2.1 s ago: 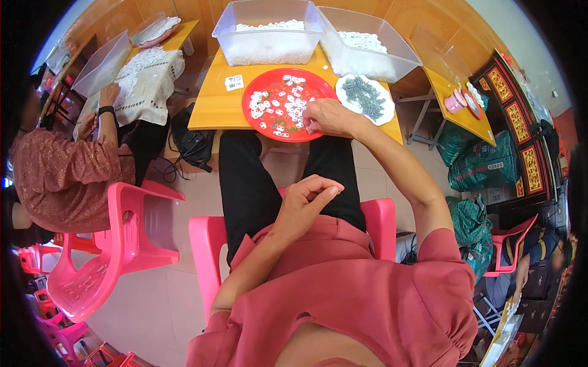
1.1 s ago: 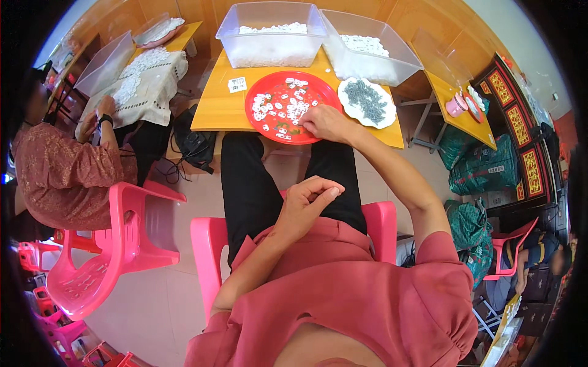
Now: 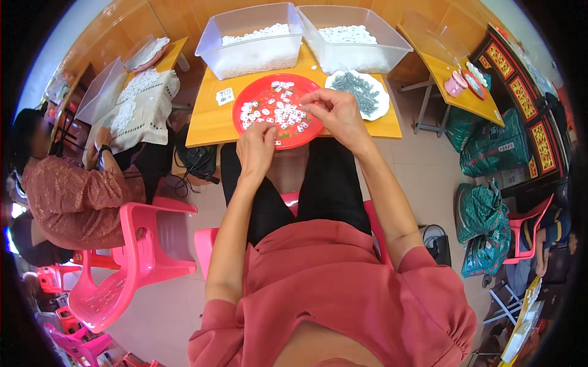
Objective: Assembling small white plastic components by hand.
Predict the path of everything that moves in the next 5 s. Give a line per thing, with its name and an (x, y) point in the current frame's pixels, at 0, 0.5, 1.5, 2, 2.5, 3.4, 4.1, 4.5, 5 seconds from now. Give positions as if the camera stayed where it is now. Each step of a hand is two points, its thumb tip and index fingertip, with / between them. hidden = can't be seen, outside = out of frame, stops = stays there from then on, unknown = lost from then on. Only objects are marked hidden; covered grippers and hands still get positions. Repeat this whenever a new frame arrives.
small white plastic insert: hidden hidden (254, 146) hidden hidden (266, 167) (268, 168) (263, 165) (265, 165)
tiny brass contact: (300, 104) (304, 102) (260, 141) hidden hidden hidden hidden (271, 165) (271, 165)
left hand: (274, 129)/(272, 126) (286, 126)/(281, 123) (255, 149)/(256, 142) (264, 168)/(266, 156) (273, 179)/(273, 165) (266, 172)/(267, 154) (269, 174)/(272, 159) (264, 170)/(265, 152) (266, 169)/(262, 157)
right hand: (309, 107)/(308, 103) (318, 106)/(315, 101) (277, 150)/(271, 146) (280, 166)/(271, 160) (286, 178)/(278, 174) (287, 165)/(276, 152) (283, 166)/(283, 155) (285, 167)/(280, 148) (286, 162)/(285, 159)

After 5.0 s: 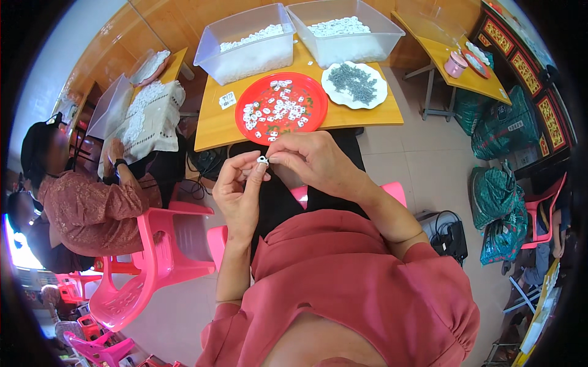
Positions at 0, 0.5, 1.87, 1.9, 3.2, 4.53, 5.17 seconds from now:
small white plastic insert: (262, 161) (264, 162) (263, 162) (263, 161) (180, 154) (239, 151) (246, 153)
left hand: (263, 165)/(259, 153) (265, 167)/(262, 158) (264, 163)/(262, 154) (264, 163)/(262, 154) (178, 160)/(177, 150) (238, 157)/(237, 148) (247, 158)/(242, 150)
right hand: (280, 156)/(279, 153) (281, 156)/(280, 161) (276, 154)/(277, 157) (276, 154)/(277, 157) (272, 108)/(273, 107) (260, 149)/(251, 140) (266, 141)/(260, 133)

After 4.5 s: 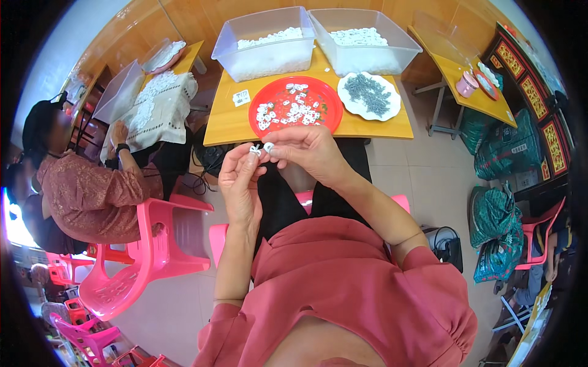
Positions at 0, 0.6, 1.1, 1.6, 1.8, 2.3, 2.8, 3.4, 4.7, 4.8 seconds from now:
white plastic housing with holes: (268, 147) (272, 140) (267, 149) (268, 163) (268, 166) (258, 161) (261, 167) (265, 159) (266, 169) (267, 169)
left hand: (253, 155)/(252, 146) (262, 157)/(258, 148) (264, 159)/(258, 150) (276, 171)/(272, 147) (278, 173)/(278, 151) (258, 167)/(266, 149) (267, 170)/(270, 155) (267, 165)/(266, 145) (254, 171)/(271, 154) (253, 171)/(272, 155)
right hand: (277, 149)/(268, 140) (284, 143)/(277, 134) (280, 149)/(274, 139) (283, 158)/(291, 147) (282, 163)/(293, 151) (274, 160)/(268, 167) (274, 165)/(266, 174) (278, 154)/(271, 165) (271, 179)/(277, 160) (270, 179)/(277, 161)

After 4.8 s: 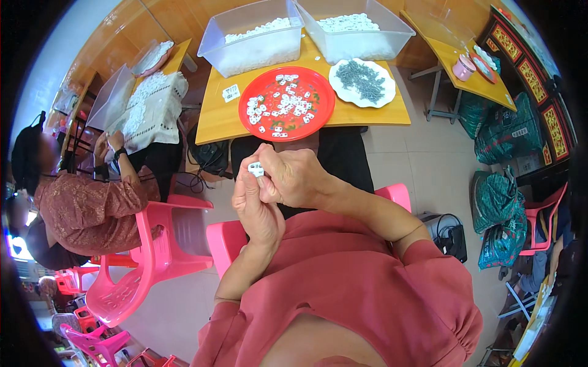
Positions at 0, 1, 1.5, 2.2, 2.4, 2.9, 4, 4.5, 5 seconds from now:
white plastic housing with holes: (256, 169) (254, 155) (252, 155) (262, 180) (287, 156) hidden hidden hidden hidden
left hand: (243, 173)/(261, 154) (244, 161)/(251, 142) (252, 160)/(259, 142) (221, 148)/(234, 135) (213, 145)/(224, 138) (212, 148)/(219, 138) (281, 185)/(278, 180) (282, 202)/(280, 186) (283, 202)/(279, 188)
right hand: (261, 179)/(267, 159) (260, 162)/(263, 156) (266, 152)/(275, 174) (271, 172)/(277, 184) (292, 156)/(297, 166) (308, 97)/(313, 106) (284, 104)/(274, 105) (316, 122)/(314, 117) (310, 127)/(309, 122)

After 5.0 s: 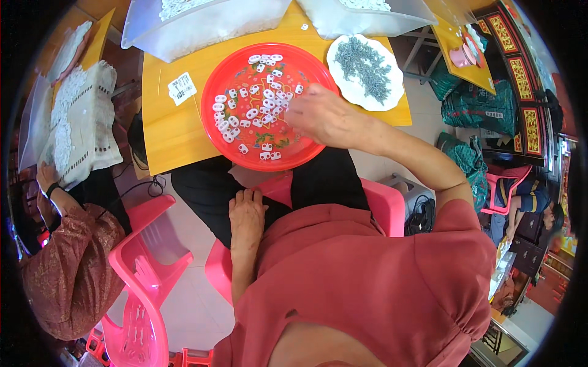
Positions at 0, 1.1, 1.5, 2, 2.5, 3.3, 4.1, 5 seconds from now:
small white plastic insert: hidden hidden hidden hidden hidden (262, 197) (296, 234) (293, 226)
tiny brass contact: hidden hidden hidden (304, 95) (292, 105) hidden hidden hidden
left hand: (267, 208)/(259, 194) (267, 210)/(260, 193) (267, 210)/(259, 197) (256, 193)/(250, 182) (260, 125)/(257, 118) (265, 199)/(259, 191) (288, 233)/(287, 222) (292, 231)/(290, 216)
right hand: (301, 134)/(300, 128) (313, 137)/(320, 120) (316, 130)/(320, 120) (313, 122)/(317, 116) (308, 109)/(300, 104) (274, 180)/(265, 175) (312, 246)/(310, 251) (314, 239)/(313, 243)

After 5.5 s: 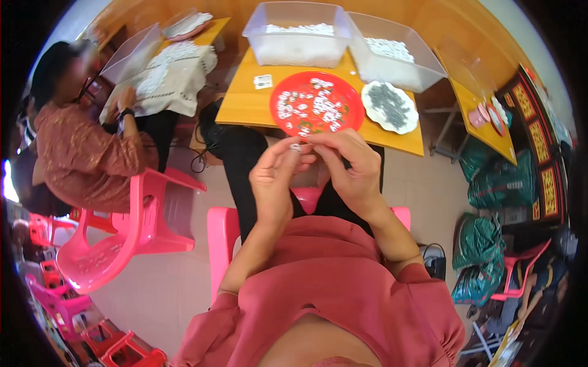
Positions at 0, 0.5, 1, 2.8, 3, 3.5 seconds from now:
right hand: (322, 150)/(317, 141) (314, 154)/(310, 139) (314, 153)/(309, 138) (318, 152)/(314, 144) (319, 154)/(318, 150) (312, 154)/(311, 151)

